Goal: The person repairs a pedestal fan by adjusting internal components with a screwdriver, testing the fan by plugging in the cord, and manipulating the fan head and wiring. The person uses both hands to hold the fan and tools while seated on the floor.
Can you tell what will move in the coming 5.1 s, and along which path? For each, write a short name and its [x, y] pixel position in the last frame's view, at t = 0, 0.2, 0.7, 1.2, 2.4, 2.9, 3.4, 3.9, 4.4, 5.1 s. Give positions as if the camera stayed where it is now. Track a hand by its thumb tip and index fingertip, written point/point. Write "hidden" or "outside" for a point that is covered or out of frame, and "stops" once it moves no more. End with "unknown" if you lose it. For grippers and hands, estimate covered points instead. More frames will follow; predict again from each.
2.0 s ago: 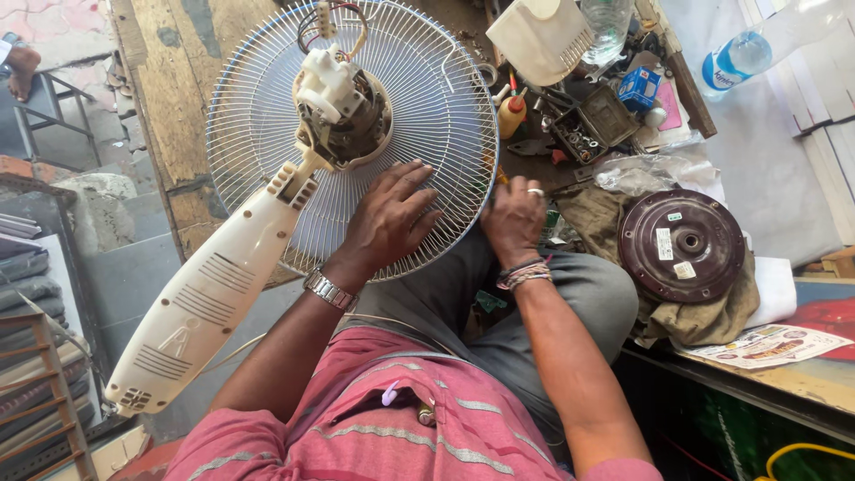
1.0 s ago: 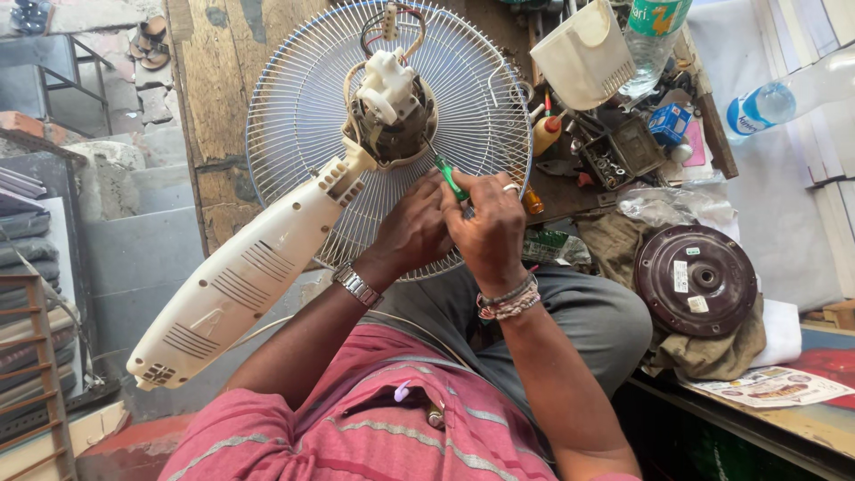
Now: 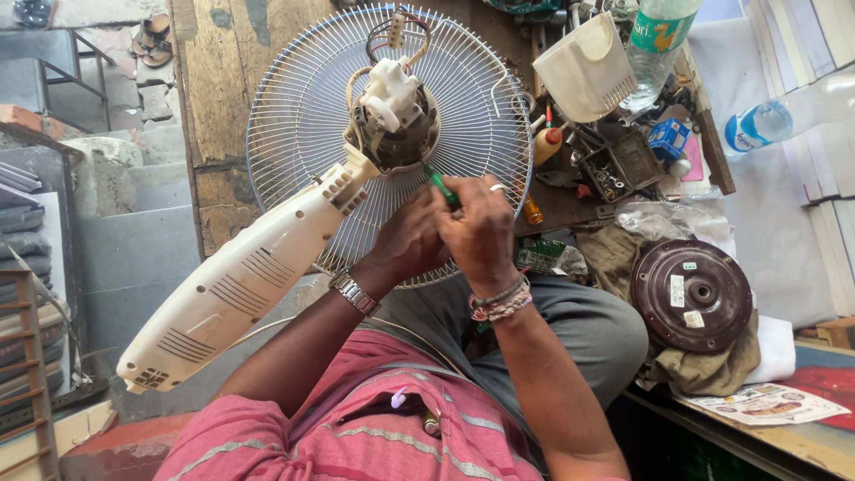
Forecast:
green-handled small screwdriver: [440, 184] [428, 194] [440, 174] [464, 132] [451, 124] [467, 151] [450, 195] [399, 205] stops
left hand: [460, 232]/[461, 209] [463, 231]/[468, 211] [461, 229]/[461, 205] [469, 234]/[468, 209] [467, 235]/[467, 208] [470, 245]/[475, 220] [425, 250]/[417, 228] [404, 251]/[383, 209] [401, 244]/[371, 202] [408, 270]/[394, 234]
right hand: [432, 191]/[442, 182] [425, 202]/[436, 190] [433, 182]/[444, 170] [473, 119]/[480, 120] [458, 99]/[464, 110] [488, 133]/[484, 135] [461, 205]/[466, 196] [398, 215]/[406, 205] [394, 214]/[409, 212] [392, 218]/[404, 218]

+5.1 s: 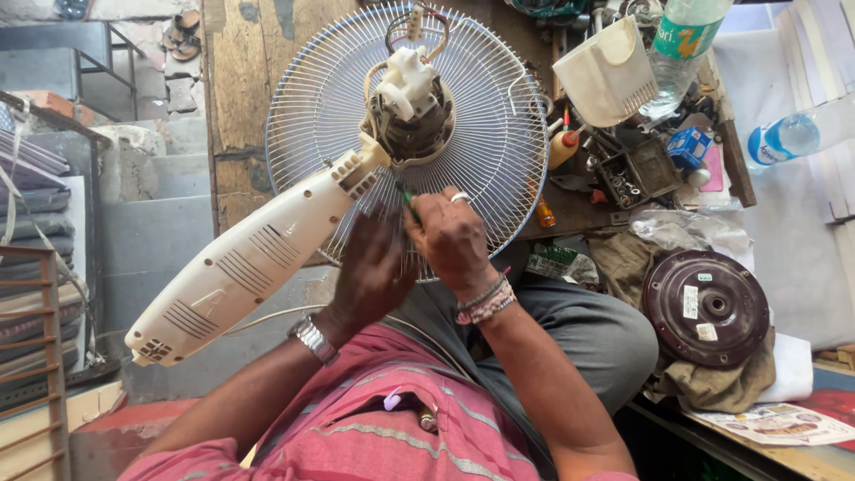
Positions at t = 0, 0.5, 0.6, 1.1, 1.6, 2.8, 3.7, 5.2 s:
green-handled small screwdriver: [407, 199] [416, 205] [418, 212] [403, 215] [452, 200] [429, 212] [408, 275] [575, 214]
left hand: [416, 264]/[405, 228] [436, 316]/[441, 305] [438, 319]/[442, 308] [440, 318]/[444, 308] [443, 320]/[448, 310] [454, 334]/[460, 323] [449, 347]/[452, 340] [478, 245]/[484, 214]
right hand: [404, 212]/[415, 212] [412, 216]/[423, 213] [415, 215]/[428, 211] [408, 222]/[419, 215] [452, 217]/[462, 214] [448, 218]/[453, 217] [418, 287]/[424, 277] [576, 219]/[571, 215]

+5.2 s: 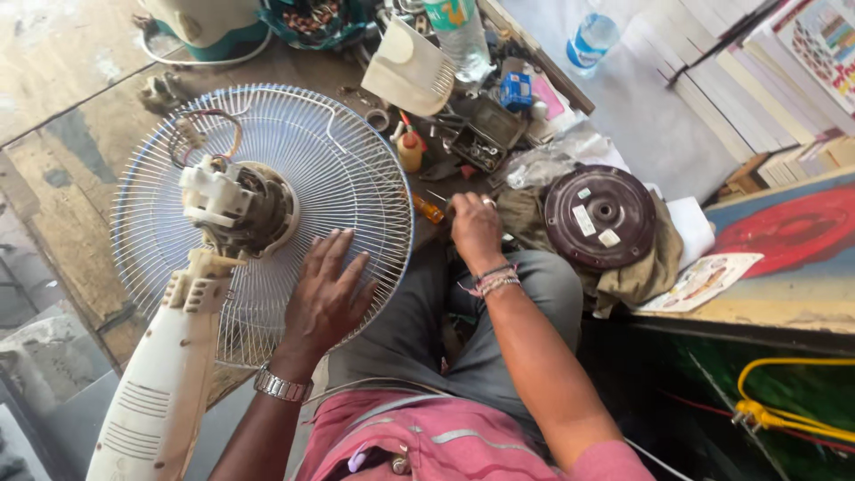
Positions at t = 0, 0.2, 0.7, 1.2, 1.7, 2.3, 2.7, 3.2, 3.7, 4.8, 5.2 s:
orange-handled long screwdriver: [423, 206] [423, 206] [423, 206] [423, 206] [423, 206] [423, 206] [423, 206] [425, 209] [429, 200] [234, 155] [227, 152]
right hand: [456, 204]/[449, 203] [453, 211]/[451, 202] [453, 206]/[442, 194] [447, 218]/[446, 212] [448, 224]/[449, 217] [446, 225]/[447, 217] [445, 225]/[446, 218] [433, 222]/[436, 207] [445, 223]/[452, 205] [222, 136]/[215, 70] [219, 137]/[203, 67]

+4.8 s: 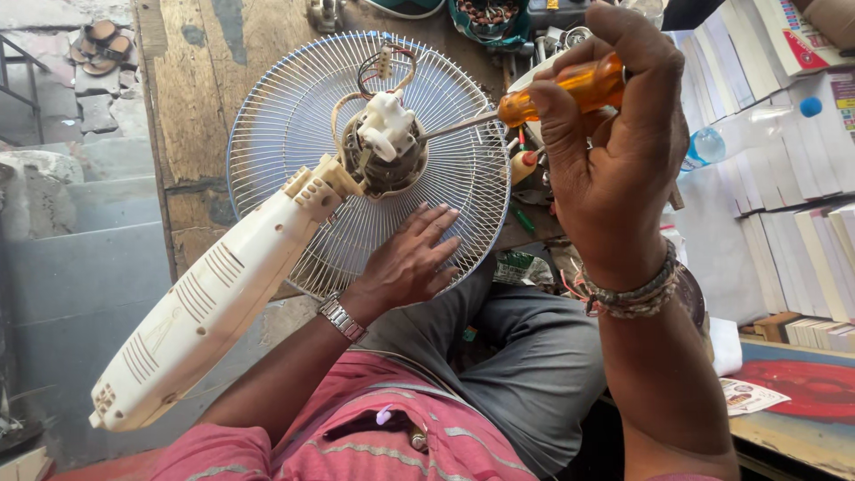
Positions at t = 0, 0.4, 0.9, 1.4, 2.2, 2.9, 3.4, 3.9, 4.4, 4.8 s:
orange-handled long screwdriver: [514, 108] [505, 102] [466, 76] [462, 64] [455, 46] [459, 62] [460, 58] [456, 58] [454, 63] [457, 55]
right hand: [538, 90]/[596, 38] [529, 89]/[584, 30] [475, 50]/[495, 27] unknown

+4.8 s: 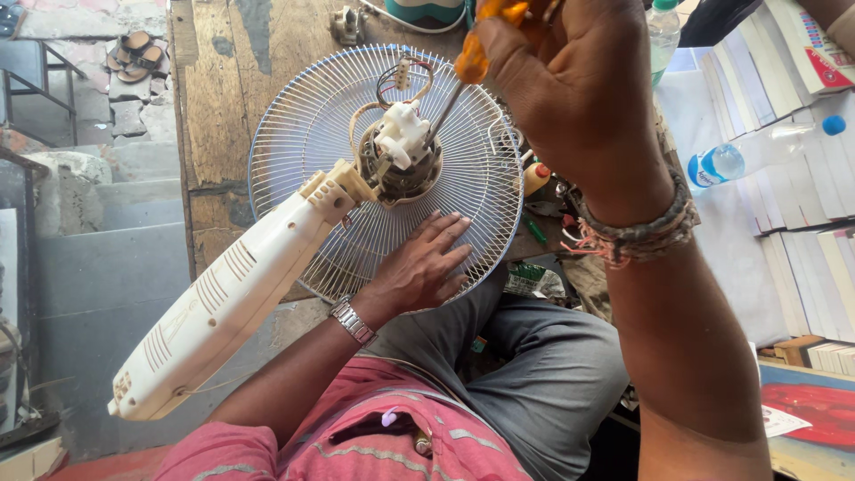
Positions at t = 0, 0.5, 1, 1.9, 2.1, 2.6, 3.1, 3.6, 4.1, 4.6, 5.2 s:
orange-handled long screwdriver: [470, 67] [474, 93] [467, 90] [450, 86] [471, 59] [541, 192] [546, 216] [532, 238] [533, 222] stops
right hand: [478, 33]/[489, 8] [481, 72]/[510, 14] [469, 73]/[502, 1] [449, 83]/[446, 18] [453, 98]/outside [582, 210]/[587, 179] [546, 244]/[556, 229] [528, 249]/[541, 229] [542, 248]/[559, 229] [542, 248]/[556, 231] [536, 250]/[551, 229]

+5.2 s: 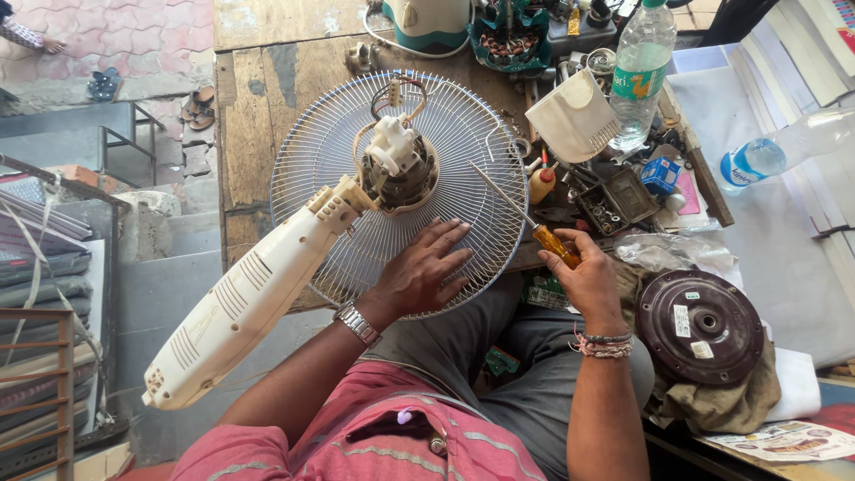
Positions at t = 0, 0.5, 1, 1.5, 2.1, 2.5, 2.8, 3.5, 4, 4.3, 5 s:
orange-handled long screwdriver: [538, 230] [537, 230] [539, 231] [540, 231] [540, 232] [538, 246] [548, 250] [554, 267] [529, 240] [533, 240] [538, 235]
right hand: [541, 254]/[557, 233] [540, 254]/[553, 234] [541, 254]/[553, 234] [542, 254]/[554, 234] [541, 254]/[552, 234] [538, 272]/[551, 254] [542, 281]/[561, 276] [548, 297]/[564, 290] [525, 264]/[545, 241] [527, 255]/[543, 236] [554, 243]/[563, 238]

